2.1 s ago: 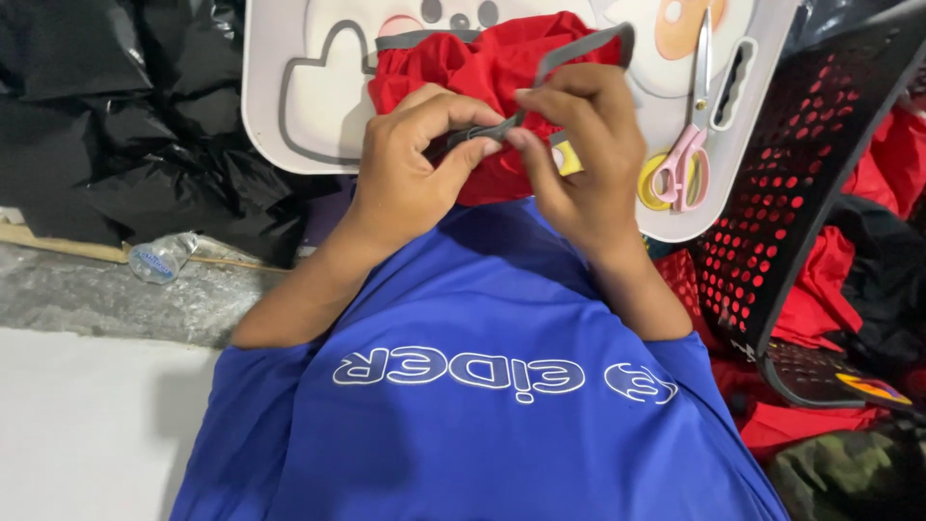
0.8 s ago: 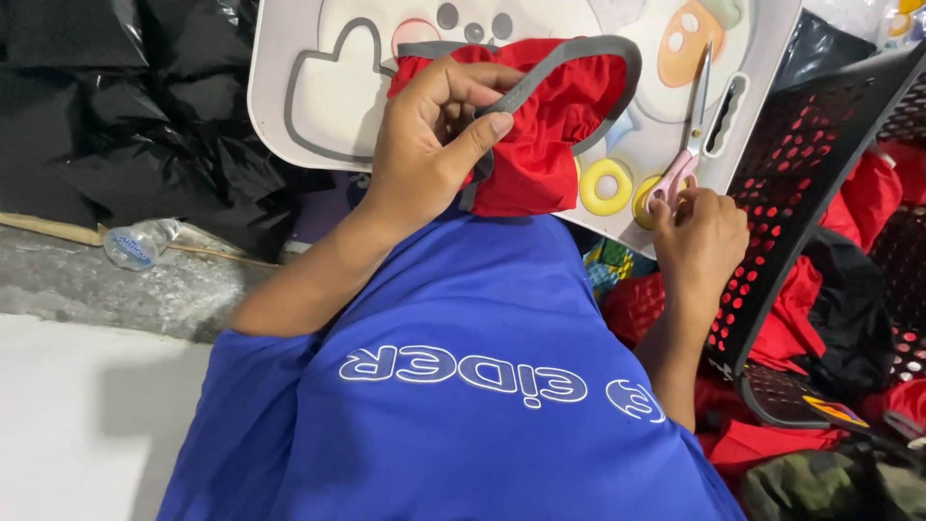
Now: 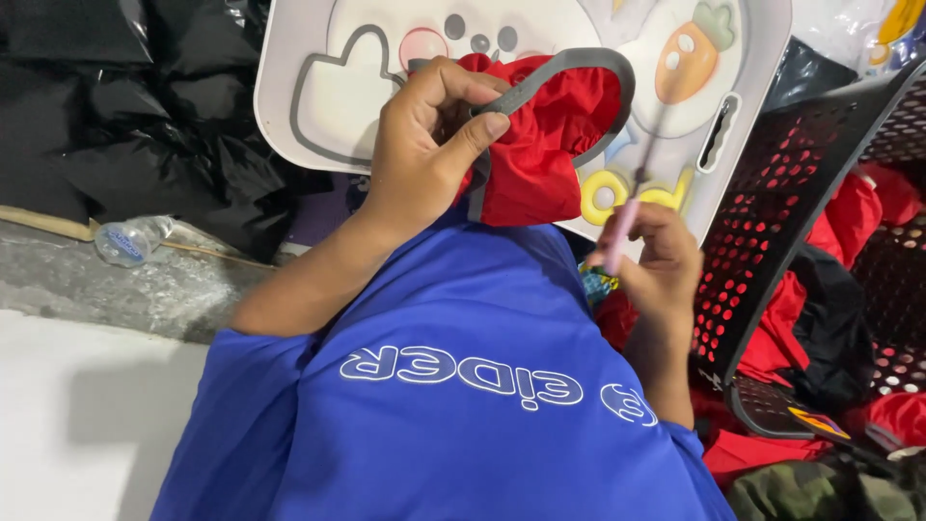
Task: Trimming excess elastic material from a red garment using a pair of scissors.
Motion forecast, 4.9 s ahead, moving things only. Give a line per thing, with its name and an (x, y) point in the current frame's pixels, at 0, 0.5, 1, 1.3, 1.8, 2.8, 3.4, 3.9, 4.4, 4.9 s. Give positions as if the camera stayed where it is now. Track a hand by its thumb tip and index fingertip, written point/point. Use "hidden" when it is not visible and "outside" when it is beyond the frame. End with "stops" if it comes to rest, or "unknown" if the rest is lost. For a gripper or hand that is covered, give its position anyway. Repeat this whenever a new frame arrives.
red garment with grey elastic trim: (538, 127) (522, 130) (514, 130) (513, 130) (509, 122) (509, 91) (502, 91) (501, 87) stops
pink-handled scissors: (634, 195) (593, 189) (598, 189) (604, 186) (589, 195) (585, 194) (558, 200) (558, 196) (565, 199) (556, 194)
left hand: (505, 117)/(491, 107) (501, 120)/(491, 110) (497, 122)/(492, 112) (495, 122)/(492, 113) (489, 117)/(483, 106) (497, 118)/(485, 116) (489, 112)/(474, 118) (487, 112)/(476, 116) (488, 108)/(475, 108) (490, 114)/(476, 117)
right hand: (586, 259)/(620, 219) (572, 234)/(610, 217) (611, 235)/(620, 221) (602, 215)/(625, 221) (575, 248)/(604, 229) (554, 246)/(591, 225) (532, 260)/(577, 258) (544, 247)/(575, 245) (536, 258)/(573, 242) (538, 244)/(569, 235)

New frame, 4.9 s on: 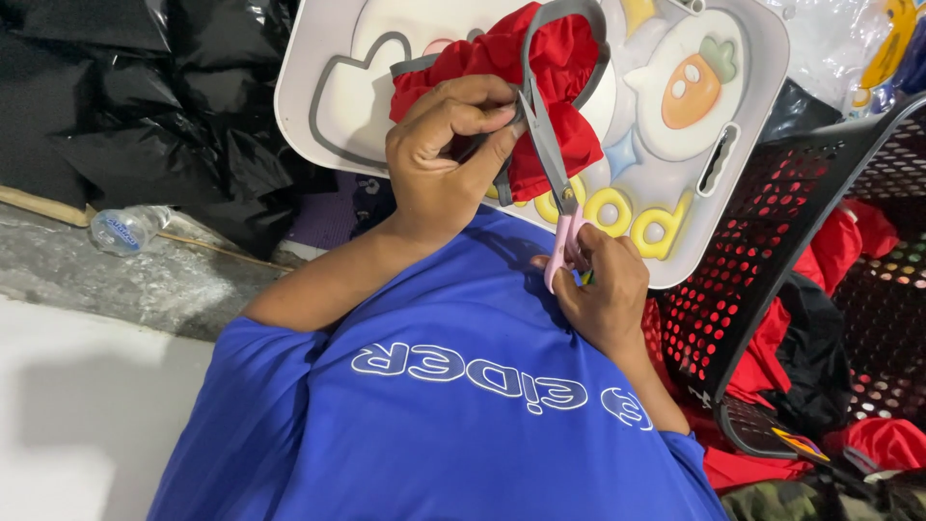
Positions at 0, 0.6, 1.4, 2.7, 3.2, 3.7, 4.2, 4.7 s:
red garment with grey elastic trim: (528, 95) (528, 97) (528, 97) (528, 95) (524, 89) (528, 104) (526, 156) (520, 152)
pink-handled scissors: (567, 205) (569, 209) (581, 209) (561, 207) (554, 211) (590, 210) (641, 188) (653, 182)
left hand: (519, 122)/(507, 124) (519, 125)/(506, 123) (520, 122)/(508, 122) (525, 124)/(508, 125) (519, 125)/(514, 131) (512, 117)/(508, 99) (511, 124)/(520, 112) (504, 127)/(518, 117)
right hand: (546, 253)/(578, 246) (539, 261)/(578, 260) (541, 261)/(584, 243) (527, 262)/(572, 247) (519, 268)/(564, 254) (542, 263)/(585, 240) (621, 228)/(676, 217) (668, 200)/(689, 199)

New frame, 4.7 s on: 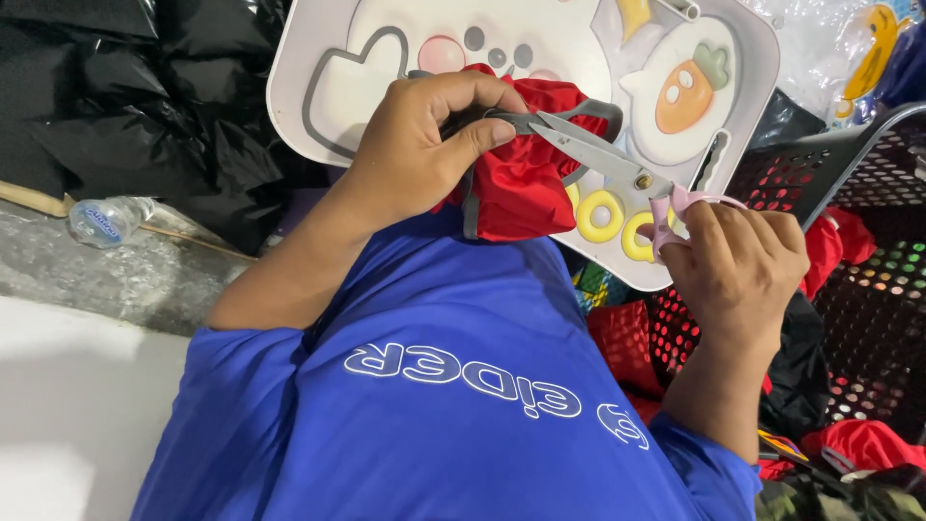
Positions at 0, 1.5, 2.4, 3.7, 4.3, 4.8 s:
red garment with grey elastic trim: (524, 152) (528, 144) (533, 134) (533, 135) (529, 141) (526, 142)
pink-handled scissors: (651, 185) (624, 196) (614, 202) (601, 206) (619, 206) (634, 202)
left hand: (509, 126)/(523, 116) (519, 122)/(517, 111) (517, 117)/(517, 109) (513, 112)/(514, 101) (515, 113)/(508, 103) (503, 125)/(521, 101)
right hand: (666, 203)/(686, 202) (613, 229)/(647, 241) (570, 256)/(620, 239) (571, 251)/(620, 247) (580, 252)/(633, 253) (612, 240)/(672, 236)

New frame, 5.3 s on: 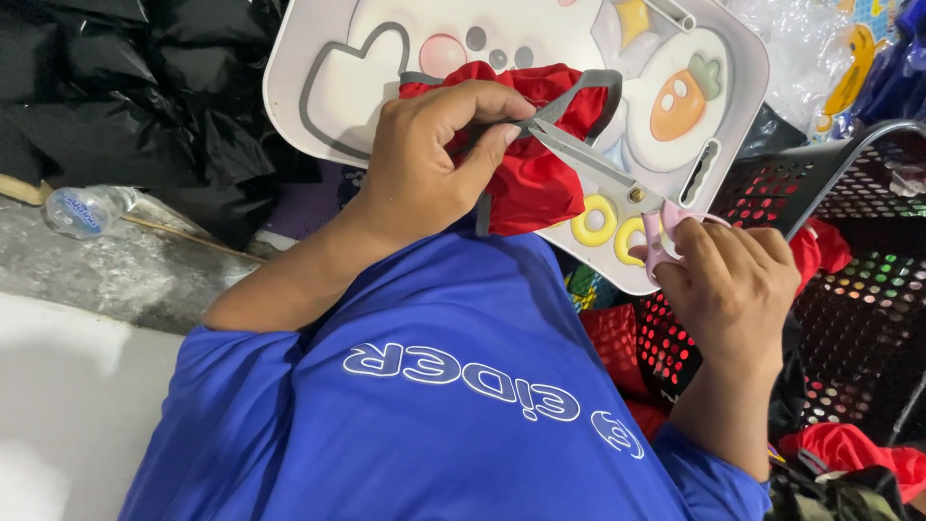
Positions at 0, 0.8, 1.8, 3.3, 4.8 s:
pink-handled scissors: (644, 200) (661, 206) (622, 204) (599, 215) (594, 219)
left hand: (509, 130)/(527, 112) (506, 125)/(522, 114) (507, 128)/(519, 111) (505, 115)/(515, 112) (504, 117)/(506, 100)
right hand: (632, 237)/(684, 244) (672, 247)/(691, 250) (643, 251)/(650, 246) (592, 255)/(618, 260) (573, 260)/(615, 266)

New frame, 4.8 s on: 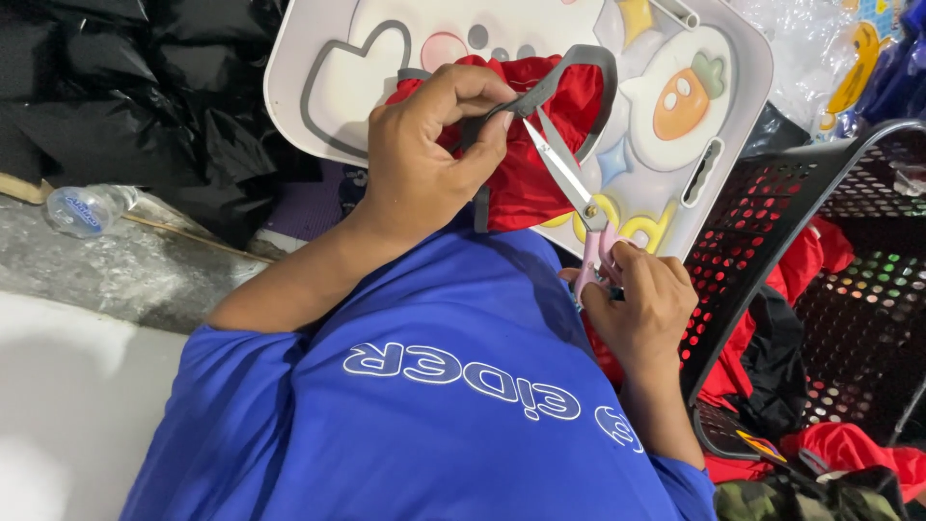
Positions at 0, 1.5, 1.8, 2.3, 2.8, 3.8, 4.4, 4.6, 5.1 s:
red garment with grey elastic trim: (528, 137) (521, 140) (519, 140) (519, 143) (516, 143) (517, 145) (536, 117) (536, 107) (553, 123)
pink-handled scissors: (595, 219) (617, 208) (620, 204) (621, 207) (623, 203) (624, 209) (671, 101) (658, 64) (658, 80)
left hand: (504, 117)/(506, 99) (496, 126)/(488, 84) (495, 126)/(489, 84) (500, 126)/(491, 80) (496, 131)/(489, 78) (498, 134)/(491, 80) (530, 137)/(538, 149) (550, 160)/(543, 175) (548, 167)/(551, 127)
right hand: (574, 260)/(616, 266) (595, 249)/(645, 238) (604, 244)/(647, 245) (621, 246)/(655, 244) (604, 245)/(660, 239) (603, 250)/(660, 247) (585, 190)/(616, 170) (578, 139)/(608, 142) (597, 157)/(616, 149)

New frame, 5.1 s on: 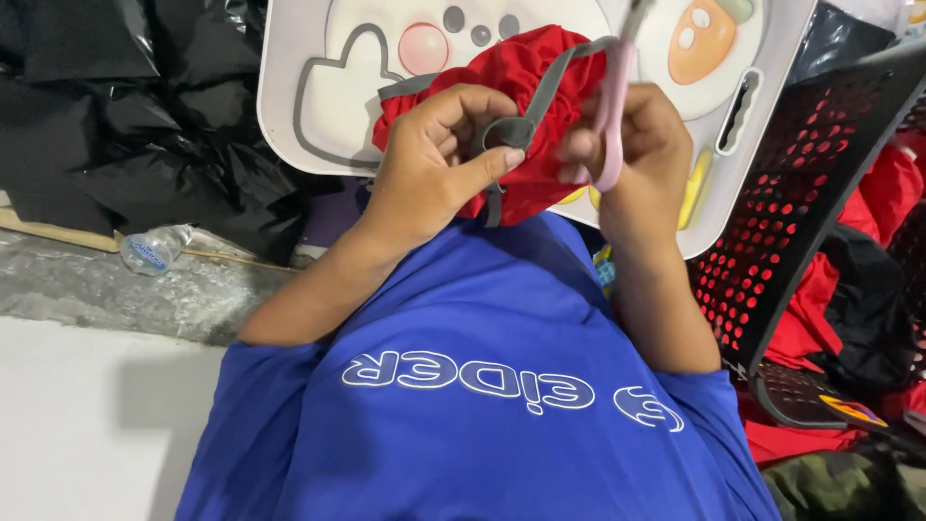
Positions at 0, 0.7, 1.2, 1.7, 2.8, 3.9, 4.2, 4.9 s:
pink-handled scissors: (627, 41) (595, 192) (595, 184) (633, 187) (579, 193) (578, 173) (615, 174) (565, 186)
left hand: (521, 155)/(516, 114) (513, 138)/(502, 107) (510, 139)/(494, 108) (500, 121)/(481, 92) (495, 106)/(477, 102) (505, 113)/(491, 111) (502, 112)/(487, 108) (495, 110)/(479, 103)
right hand: (570, 137)/(597, 122) (552, 237)/(617, 235) (573, 214)/(617, 233) (571, 238)/(628, 236) (531, 253)/(596, 234) (549, 211)/(596, 228) (570, 211)/(603, 210) (528, 253)/(583, 225)

